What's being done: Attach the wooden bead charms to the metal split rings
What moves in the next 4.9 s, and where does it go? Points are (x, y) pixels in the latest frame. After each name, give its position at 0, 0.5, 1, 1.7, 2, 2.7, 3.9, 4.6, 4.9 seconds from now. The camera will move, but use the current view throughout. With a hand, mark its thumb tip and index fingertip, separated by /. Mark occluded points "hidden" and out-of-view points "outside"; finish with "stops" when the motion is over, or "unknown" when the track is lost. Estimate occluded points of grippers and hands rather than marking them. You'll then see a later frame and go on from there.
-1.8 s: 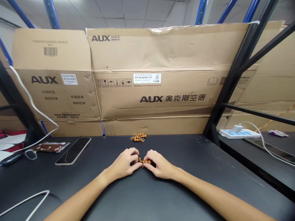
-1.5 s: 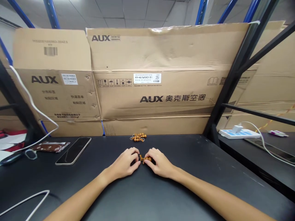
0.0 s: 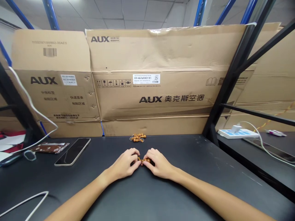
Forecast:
wooden bead charm: (145, 161) (145, 160) (145, 160) (145, 160) (145, 158) (146, 159) (151, 146) stops
wooden bead charm: (137, 140) (137, 140) (137, 140) (137, 140) (137, 140) (137, 140) (137, 139) (140, 154) (139, 157)
metal split ring: (140, 160) (140, 160) (139, 160) (140, 160) (140, 158) (141, 160) (124, 146) stops
left hand: (139, 162)/(136, 166) (139, 162)/(136, 167) (139, 162)/(137, 167) (139, 161)/(141, 166) (139, 159)/(138, 167) (140, 160)/(140, 166) (140, 147)/(142, 141) (140, 155)/(142, 158) (140, 154)/(142, 156)
right hand: (145, 162)/(146, 162) (145, 162)/(145, 162) (145, 162)/(145, 162) (145, 161)/(145, 162) (145, 158)/(145, 159) (146, 159)/(145, 160) (153, 150)/(150, 146) (145, 161)/(142, 157) (146, 158)/(144, 160)

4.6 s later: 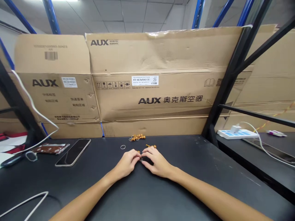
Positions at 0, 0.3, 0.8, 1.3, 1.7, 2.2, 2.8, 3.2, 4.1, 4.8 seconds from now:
wooden bead charm: (139, 154) (139, 157) (141, 157) (143, 162) (141, 159) (140, 158) hidden hidden hidden hidden
right hand: (144, 161)/(142, 158) (145, 159)/(144, 160) (147, 155)/(146, 158) (146, 158)/(143, 161) (143, 160)/(146, 161) stops

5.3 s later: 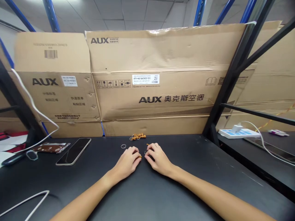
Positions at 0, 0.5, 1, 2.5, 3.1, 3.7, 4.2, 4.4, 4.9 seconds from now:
wooden bead charm: (140, 156) (143, 161) (143, 158) hidden (153, 145) stops
wooden bead charm: (138, 138) (138, 138) (138, 138) (139, 159) (145, 159) stops
metal split ring: (145, 153) (143, 151) (138, 151) (126, 145) stops
metal split ring: (131, 139) (131, 139) (131, 139) (141, 161) (140, 162) (140, 161) stops
left hand: (140, 158)/(142, 159) (146, 167)/(145, 152) (139, 155)/(140, 152) (140, 164)/(144, 160) (141, 164)/(139, 163) (140, 162)/(140, 164) stops
right hand: (147, 156)/(146, 157) (148, 153)/(145, 153) (146, 157)/(142, 155) (146, 159)/(143, 159) (145, 161)/(143, 161) (144, 162)/(144, 162) (144, 162)/(143, 162) (146, 158)/(145, 159) (145, 159)/(144, 160)

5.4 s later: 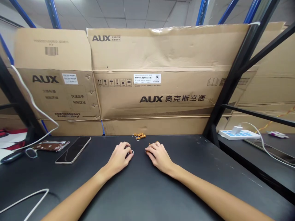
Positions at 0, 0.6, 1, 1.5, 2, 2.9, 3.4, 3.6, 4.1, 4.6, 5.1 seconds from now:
wooden bead charm: (142, 136) (142, 136) (142, 136) (142, 137) (140, 155) (144, 160) (145, 162) (145, 160) stops
metal split ring: (131, 152) (126, 150) (122, 149) stops
metal split ring: (138, 138) (138, 138) (138, 138) (138, 146) (139, 157) (139, 161) stops
left hand: (132, 153)/(131, 155) (130, 151)/(130, 148) (140, 148)/(141, 143) (143, 148)/(143, 143) (138, 164)/(142, 161) (137, 162)/(140, 164) (138, 162)/(139, 165) (138, 163)/(140, 166) (138, 162)/(139, 165) (138, 163)/(139, 165) (140, 165)/(139, 165)
right hand: (148, 152)/(145, 151) (148, 153)/(147, 150) (147, 154)/(146, 152) (147, 154)/(146, 154) (146, 157)/(140, 151) (145, 159)/(144, 162) (144, 165)/(144, 164) (145, 160)/(145, 161) (144, 161)/(144, 163) (144, 162)/(144, 164) (145, 160)/(145, 161)

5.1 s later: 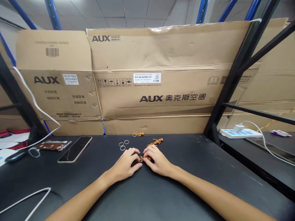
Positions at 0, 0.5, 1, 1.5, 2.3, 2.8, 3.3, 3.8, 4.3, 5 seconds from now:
wooden bead charm: (159, 140) (159, 140) (159, 140) (158, 140) (155, 141) (152, 139) (153, 139) stops
wooden bead charm: (151, 145) (151, 145) (151, 145) (151, 145) (150, 147) (151, 141) (158, 145) stops
wooden bead charm: (145, 158) (146, 157) (146, 154) (149, 154) (154, 149) (154, 148) (153, 147) (153, 146) (160, 149) (160, 149)
wooden bead charm: (141, 134) (141, 134) (141, 134) (141, 134) (141, 134) (141, 134) (140, 134) (142, 151) (143, 158) (144, 157)
metal split ring: (140, 159) (141, 160) (135, 155) (128, 151) (123, 146) stops
metal split ring: (135, 134) (135, 134) (135, 134) (135, 134) (135, 134) (135, 134) (135, 135) (137, 151) (139, 156) (138, 158)
left hand: (140, 164)/(140, 164) (139, 161)/(141, 164) (135, 157)/(133, 159) (130, 152)/(131, 144) (124, 146)/(126, 144) (134, 153)/(135, 147) (142, 144)/(139, 138) (137, 160)/(141, 154) (138, 160)/(141, 161) (137, 158)/(138, 162)
right hand: (145, 159)/(145, 160) (146, 156)/(146, 157) (147, 154)/(146, 154) (146, 155)/(147, 143) (151, 148)/(150, 144) (153, 145)/(149, 143) (151, 148)/(149, 142) (151, 149)/(148, 143) (146, 157)/(145, 160) (146, 156)/(147, 159)

